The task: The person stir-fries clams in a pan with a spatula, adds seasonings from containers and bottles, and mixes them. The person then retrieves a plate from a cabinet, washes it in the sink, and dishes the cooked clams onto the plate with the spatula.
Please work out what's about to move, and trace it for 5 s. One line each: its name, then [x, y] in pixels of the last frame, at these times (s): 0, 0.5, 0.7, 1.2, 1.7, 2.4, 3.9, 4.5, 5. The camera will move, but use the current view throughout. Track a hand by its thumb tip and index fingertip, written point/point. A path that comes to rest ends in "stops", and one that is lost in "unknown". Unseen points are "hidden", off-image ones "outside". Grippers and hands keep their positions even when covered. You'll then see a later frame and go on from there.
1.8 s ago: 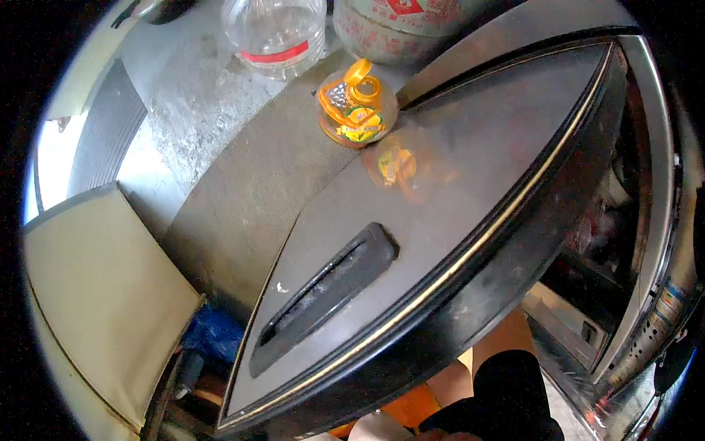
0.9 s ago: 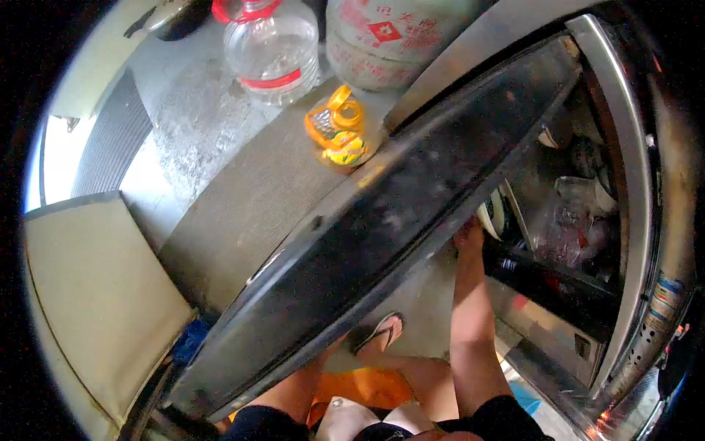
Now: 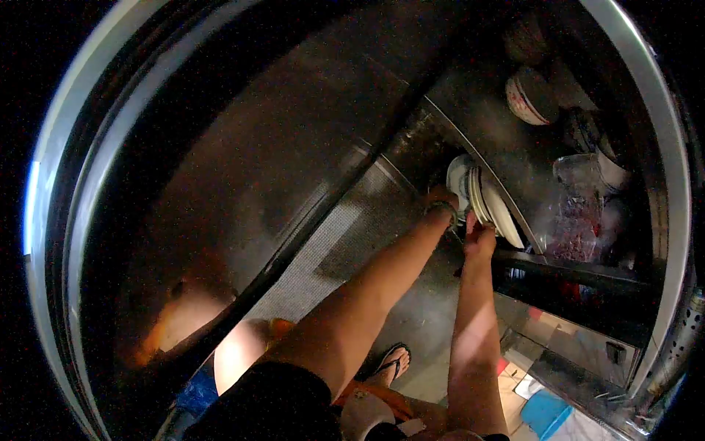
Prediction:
dark metal cabinet door: [259, 187] [259, 187] [259, 187] [258, 241] [437, 225] [471, 212] stops
oval blue-and-white plate: [458, 182] [375, 274] [328, 322] [226, 415] [88, 393] hidden hidden hidden hidden
left hand: [475, 176]/[473, 170] [394, 271]/[390, 267] [360, 319]/[357, 315] [210, 438]/[205, 420] unknown
right hand: [487, 216]/[483, 208] [478, 218]/[475, 212] [464, 221]/[458, 215] unknown

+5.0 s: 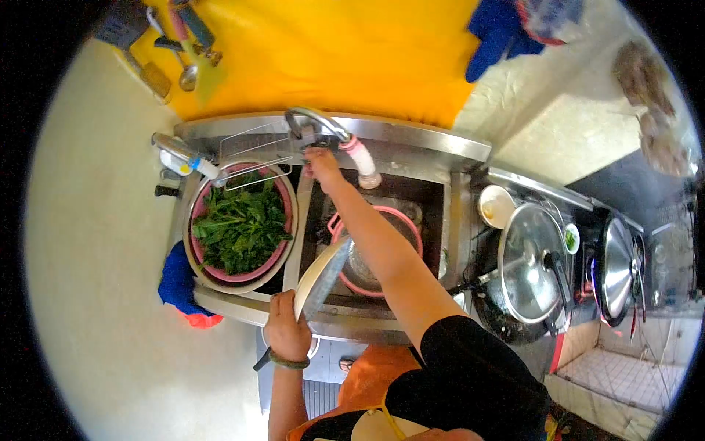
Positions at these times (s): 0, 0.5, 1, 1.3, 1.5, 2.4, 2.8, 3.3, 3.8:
oval blue-and-white plate: [324, 278] [298, 399] [328, 429] [398, 419] [440, 419] [527, 398] [550, 392] [554, 385] [550, 393]
metal spatula with wooden handle: hidden [642, 290] [642, 290] [642, 290] [642, 290] [642, 290] [640, 294] [664, 293] [663, 287]
curved faucet with pink and white nozzle: [322, 127] [322, 142] [322, 142] [322, 142] [322, 142] hidden hidden hidden hidden
left hand: [296, 309]/[293, 292] [268, 429]/[259, 420] [311, 438]/[304, 433] [385, 427]/[379, 422] [430, 426]/[424, 423] [524, 412]/[519, 411] [548, 402]/[543, 403] [550, 395]/[547, 394] [546, 401]/[542, 399]
right hand: [305, 151]/[304, 152] [415, 386]/[408, 367] [493, 410]/[493, 408] [558, 387]/[559, 385] [594, 358]/[595, 354] [621, 317]/[615, 311] [650, 317]/[645, 317] [679, 305]/[679, 302] [679, 302]/[678, 298]

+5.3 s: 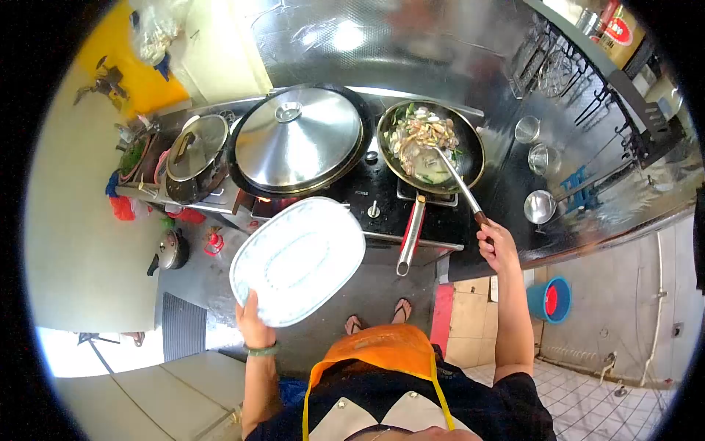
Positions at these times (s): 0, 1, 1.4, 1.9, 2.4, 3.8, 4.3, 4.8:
oval blue-and-white plate: [297, 261] [407, 167] [393, 191] [380, 211] [380, 200] [381, 208] [362, 225] [369, 212]
metal spatula with wooden handle: [459, 184] [482, 193] [503, 176] [469, 173] [450, 177] [502, 173] [445, 172] [446, 170]
left hand: [252, 291]/[254, 278] [367, 177]/[378, 175] [352, 206]/[359, 201] [338, 231]/[347, 224] [337, 216]/[346, 209] [333, 229]/[345, 220] [312, 251]/[325, 238] [317, 237]/[331, 226]
right hand: [484, 226]/[480, 219] [527, 277]/[531, 247] [550, 200]/[541, 202] [496, 198]/[495, 206] [472, 213]/[469, 216] [544, 178]/[550, 188] [485, 196]/[478, 204] [467, 200]/[463, 207]

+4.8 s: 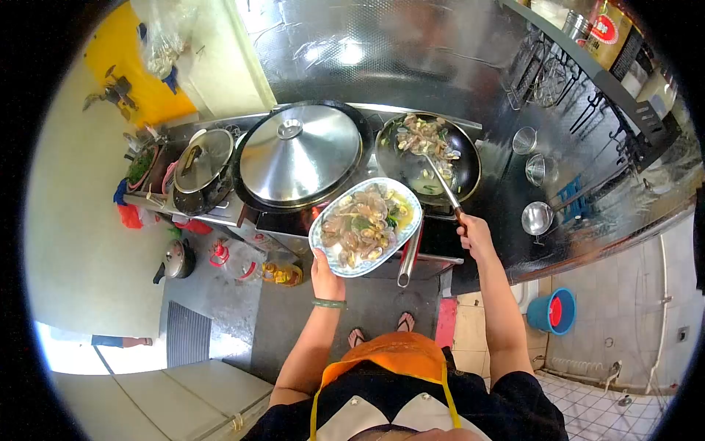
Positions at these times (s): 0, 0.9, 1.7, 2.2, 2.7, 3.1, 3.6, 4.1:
oval blue-and-white plate: [366, 226] [401, 185] [411, 178] [402, 186] [357, 262] [317, 308] [300, 320] [301, 314]
metal spatula with wooden handle: [443, 184] [471, 212] [466, 207] [483, 191] [454, 193] [460, 192] stops
left hand: [315, 250]/[330, 240] [363, 201]/[373, 196] [377, 189]/[386, 185] [366, 207]/[374, 200] [310, 289]/[326, 279] [272, 334]/[289, 323] [258, 344]/[274, 336] [260, 335]/[276, 326]
right hand: [463, 213]/[459, 221] [509, 281]/[515, 260] [508, 278]/[516, 256] [510, 246]/[506, 239] [490, 220]/[476, 226] [391, 302]/[392, 302] [352, 291]/[355, 289] [426, 285]/[424, 286]

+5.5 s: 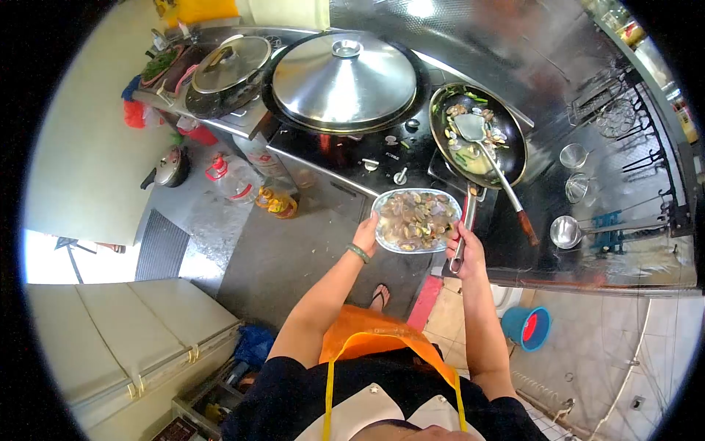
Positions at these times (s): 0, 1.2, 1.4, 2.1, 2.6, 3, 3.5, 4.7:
oval blue-and-white plate: [416, 220] [448, 214] [455, 216] [469, 218] stops
metal spatula with wooden handle: [500, 176] [500, 176] [500, 176] [500, 176] [494, 179] [531, 178] [501, 185] [527, 188]
black frying pan with red and steel handle: [477, 136] [484, 136] [484, 137] [487, 138] [487, 136] [495, 142] [499, 144] [477, 141]
left hand: [375, 210]/[386, 215] [422, 219]/[433, 222] [429, 226]/[439, 228] [441, 239]/[448, 237] [481, 216]/[476, 221] [473, 239]/[470, 234] [459, 243]/[457, 241] [418, 243]/[417, 236]
right hand: [461, 224]/[456, 226] [461, 222]/[456, 223] [461, 222]/[454, 224] [461, 225]/[453, 227] [531, 223]/[514, 217] [537, 240]/[544, 222] [534, 270]/[545, 242] [550, 257]/[560, 231]

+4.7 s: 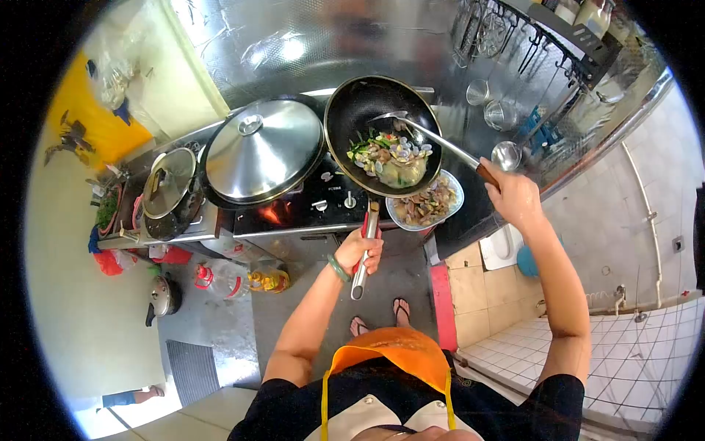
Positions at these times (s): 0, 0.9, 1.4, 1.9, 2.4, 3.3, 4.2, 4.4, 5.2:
metal spatula with wooden handle: [446, 146] [482, 209] [486, 215] [497, 219] [453, 199] [474, 208] [490, 207] [478, 191] [481, 220]
black frying pan with red and steel handle: [382, 137] [403, 146] [407, 143] [404, 142] [407, 139] [411, 141] [417, 138] [419, 138] [413, 134]
left hand: [381, 243]/[378, 238] [400, 255]/[395, 248] [402, 253]/[396, 245] [398, 252]/[393, 244] [398, 252]/[393, 243] [399, 251]/[394, 244] [395, 244]/[390, 236] stops
right hand: [491, 184]/[485, 160] [524, 251]/[516, 230] [530, 260]/[523, 242] [536, 269]/[533, 248] [498, 249]/[497, 227] [521, 252]/[516, 232] [526, 257]/[525, 239] [508, 240]/[508, 220] [524, 264]/[521, 246]

